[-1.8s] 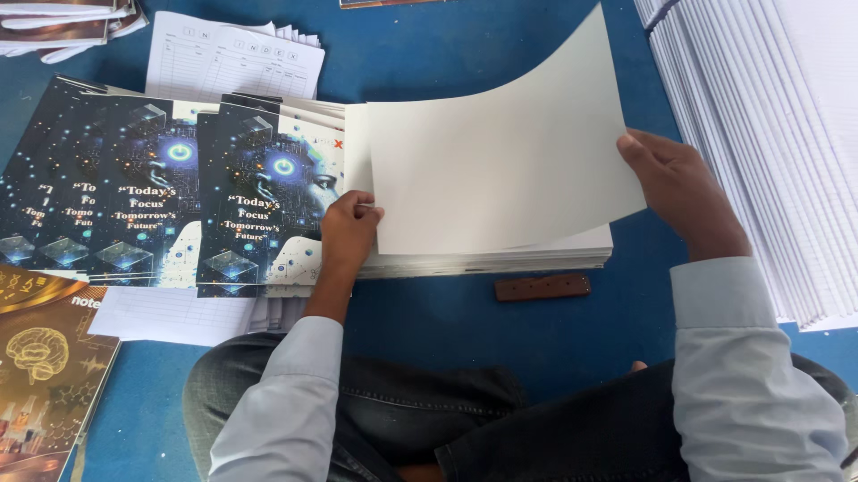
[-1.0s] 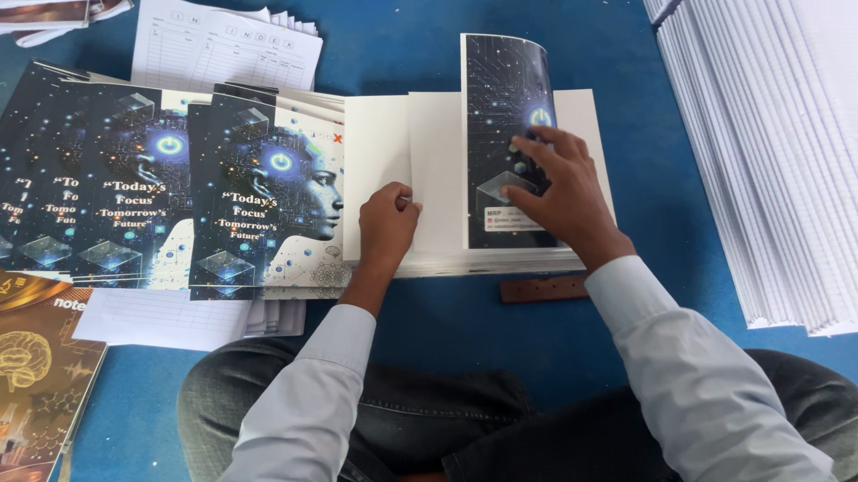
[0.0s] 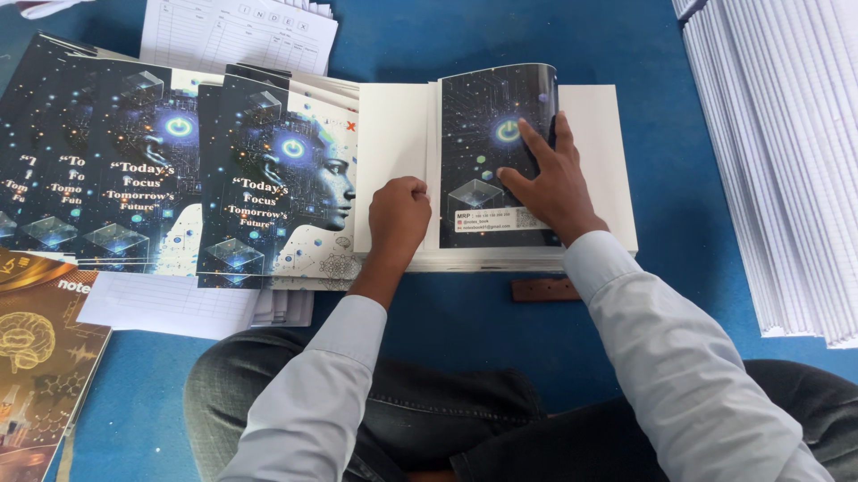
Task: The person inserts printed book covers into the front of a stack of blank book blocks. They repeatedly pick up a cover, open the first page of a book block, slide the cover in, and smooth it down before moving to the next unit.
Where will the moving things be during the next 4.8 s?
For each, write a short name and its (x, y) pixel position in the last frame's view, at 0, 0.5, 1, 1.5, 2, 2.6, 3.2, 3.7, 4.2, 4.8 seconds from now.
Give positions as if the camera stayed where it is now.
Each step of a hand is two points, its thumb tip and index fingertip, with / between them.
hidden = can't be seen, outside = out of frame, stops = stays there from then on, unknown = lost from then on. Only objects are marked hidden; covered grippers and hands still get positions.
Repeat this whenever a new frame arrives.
brown wooden creasing block: (550, 291) (550, 291) (550, 291) (550, 291) (550, 291) (545, 291) (549, 293) (552, 230) (554, 173) (553, 88)
left hand: (424, 194)/(425, 190) (429, 198)/(427, 196) (425, 197)/(428, 194) (441, 199)/(442, 195) (465, 212)/(458, 188) (468, 212)/(471, 172) (470, 209)/(476, 176) (471, 203)/(485, 163) stops
right hand: (502, 174)/(520, 124) (492, 178)/(510, 130) (490, 181)/(509, 132) (489, 177)/(510, 134) (504, 170)/(518, 139) (560, 296)/(564, 289) (562, 297)/(562, 295) (569, 240)/(545, 210) (572, 181)/(554, 155) (567, 95)/(562, 68)

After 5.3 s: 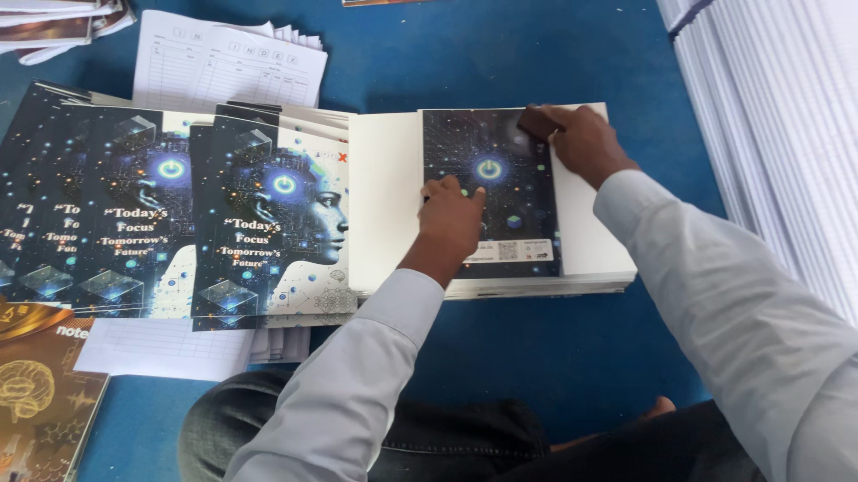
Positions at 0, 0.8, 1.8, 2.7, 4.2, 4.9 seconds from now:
dark printed book cover with white inside: (489, 191) (484, 191) (494, 186) (264, 174) (272, 221) (272, 221)
dark printed book cover with white inside: (386, 194) (386, 194) (386, 194) (386, 194) (486, 186) (509, 191)
brown wooden creasing block: (542, 126) (537, 257) (537, 315) stops
left hand: (465, 228)/(480, 188) (457, 231)/(474, 195) (510, 279)/(513, 212) (243, 245)/(182, 236) (341, 229)/(342, 227) (395, 235)/(386, 232)
right hand: (555, 134)/(543, 109) (554, 267)/(533, 244) (555, 218)/(552, 236) (550, 226)/(549, 240) (636, 200)/(633, 201) (660, 161)/(646, 181)

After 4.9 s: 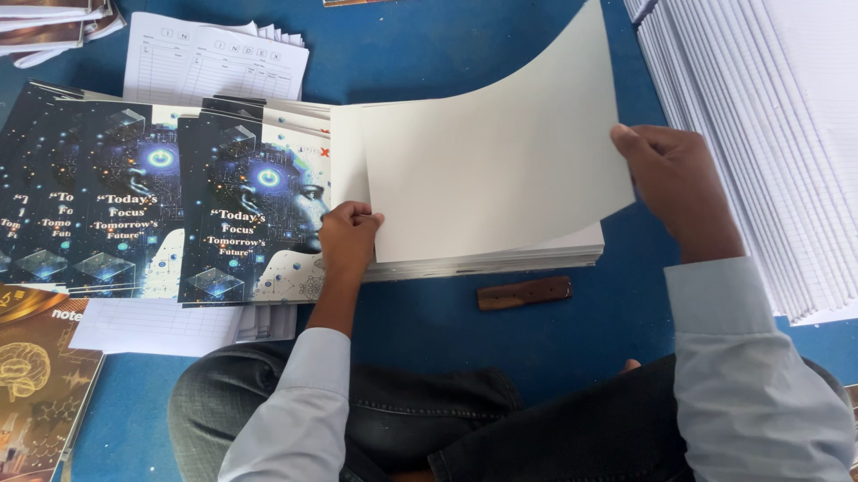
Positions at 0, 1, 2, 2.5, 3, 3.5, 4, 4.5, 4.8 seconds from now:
dark printed book cover with white inside: (489, 174) (451, 159) (447, 171) (445, 172) (448, 172) (453, 172) stops
left hand: (380, 217)/(372, 215) (390, 218)/(378, 194) (389, 214)/(376, 198) (390, 215)/(379, 195) (391, 210)/(396, 184) (427, 211)/(419, 193) (440, 231)/(438, 167) stops
right hand: (625, 135)/(614, 157) (450, 200)/(476, 115) (430, 209)/(456, 136) (428, 209)/(455, 137) (426, 207)/(454, 141) (434, 208)/(460, 148) (451, 182)/(463, 151) (530, 301)/(548, 288) (533, 290)/(530, 281)

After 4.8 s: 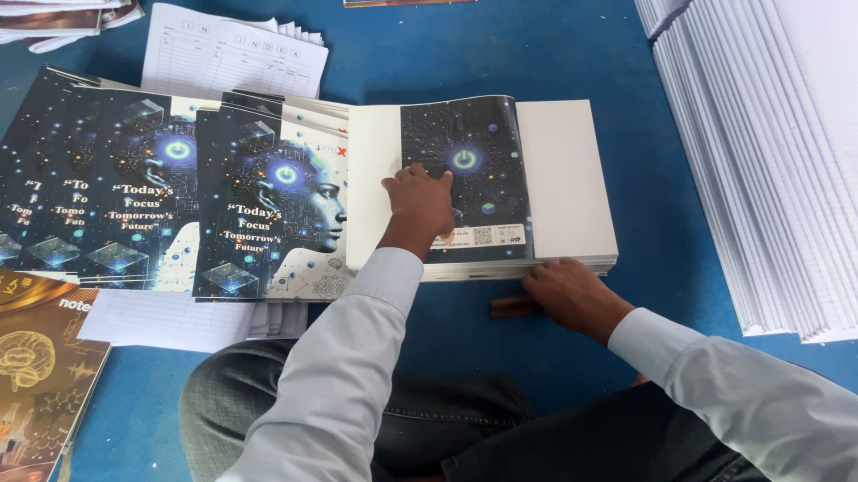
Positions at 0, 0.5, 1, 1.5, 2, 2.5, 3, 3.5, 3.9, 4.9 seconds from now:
dark printed book cover with white inside: (463, 179) (460, 178) (461, 181) (463, 187) (466, 183) (462, 184) (460, 185) (461, 186) (460, 184) (229, 184)
brown wooden creasing block: (523, 307) (509, 232) (511, 173) (508, 96) (506, 111) (512, 208) (510, 254) (514, 315) stops
left hand: (445, 236)/(447, 172) (443, 232)/(444, 171) (442, 213)/(443, 174) (437, 213)/(442, 171) (438, 216)/(444, 169) (441, 204)/(441, 170) (437, 212)/(440, 172) (444, 217)/(441, 179) (476, 277)/(479, 212) (212, 231)/(209, 224)
right hand: (540, 297)/(536, 288) (535, 234)/(505, 216) (535, 183)/(518, 157) (526, 113)/(521, 84) (528, 122)/(514, 97) (533, 216)/(514, 193) (539, 264)/(514, 242) (529, 245)/(536, 227) (520, 229)/(510, 235) (553, 228)/(589, 204)

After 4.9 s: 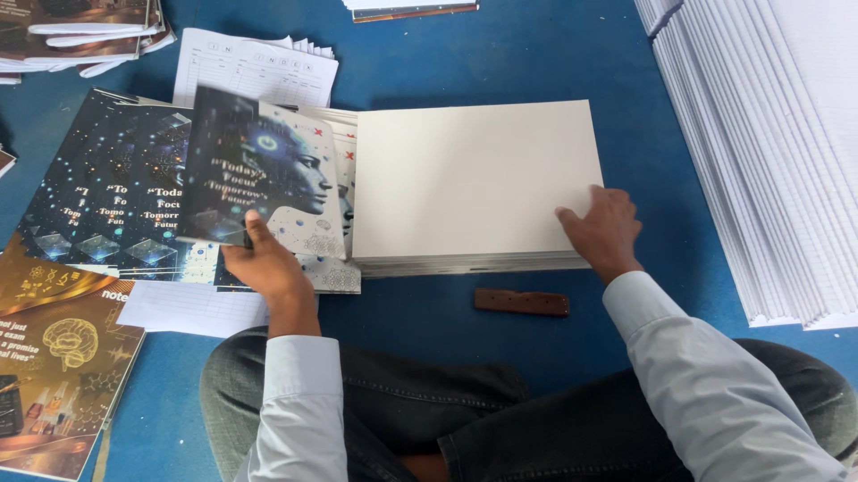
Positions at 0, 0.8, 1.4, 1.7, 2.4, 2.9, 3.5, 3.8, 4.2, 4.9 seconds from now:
dark printed book cover with white inside: (264, 174) (296, 192) stops
dark printed book cover with white inside: (476, 179) (480, 175) (491, 175) (507, 169) (509, 160) (488, 151) (474, 161) stops
left hand: (251, 211)/(248, 206) (308, 210)/(278, 179) (365, 211)/(359, 204) (392, 212)/(376, 194) (425, 210)/(410, 191) (418, 209)/(406, 189) (423, 194)/(408, 190) (420, 199)/(408, 191) (418, 200)/(410, 190) (413, 201)/(412, 190)
right hand: (560, 212)/(594, 189) (587, 189)/(615, 184) (622, 179)/(624, 174) (643, 138)/(628, 161) (523, 167)/(508, 147) (481, 171)/(498, 121) (476, 175)/(474, 146) (469, 177)/(467, 150) stops

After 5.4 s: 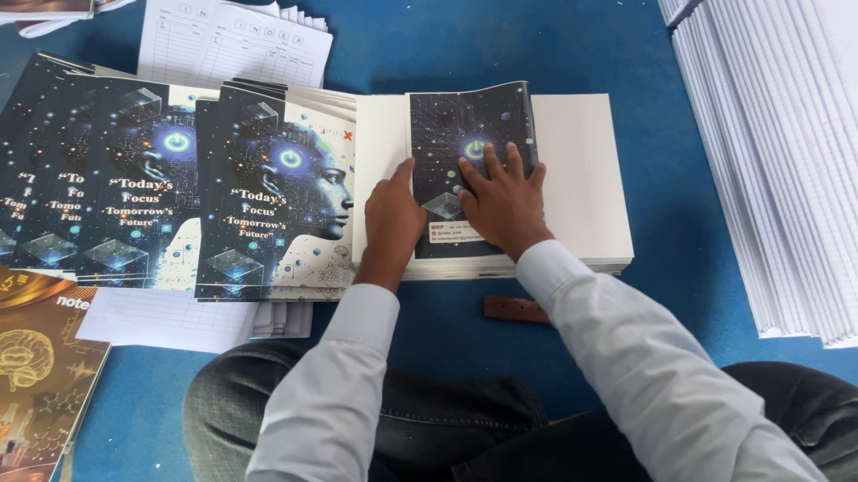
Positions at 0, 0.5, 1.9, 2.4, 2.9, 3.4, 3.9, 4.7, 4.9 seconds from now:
brown wooden creasing block: (520, 311) (520, 311) (517, 314) (518, 241) (530, 171) (522, 101) (517, 108) (525, 244) (539, 300)
left hand: (411, 205)/(408, 167) (445, 214)/(437, 194) (452, 210)/(464, 173) (451, 209)/(463, 174) (449, 208)/(463, 177) (451, 211)/(462, 177) (446, 211)/(462, 177) (449, 198)/(462, 168) (446, 201)/(461, 171)
right hand: (466, 192)/(464, 160) (478, 194)/(474, 156) (539, 320)/(531, 310) (542, 250)/(523, 226) (551, 182)/(539, 156) (535, 115)/(534, 88) (538, 114)/(529, 99) (547, 253)/(532, 230) (547, 275)/(532, 248)

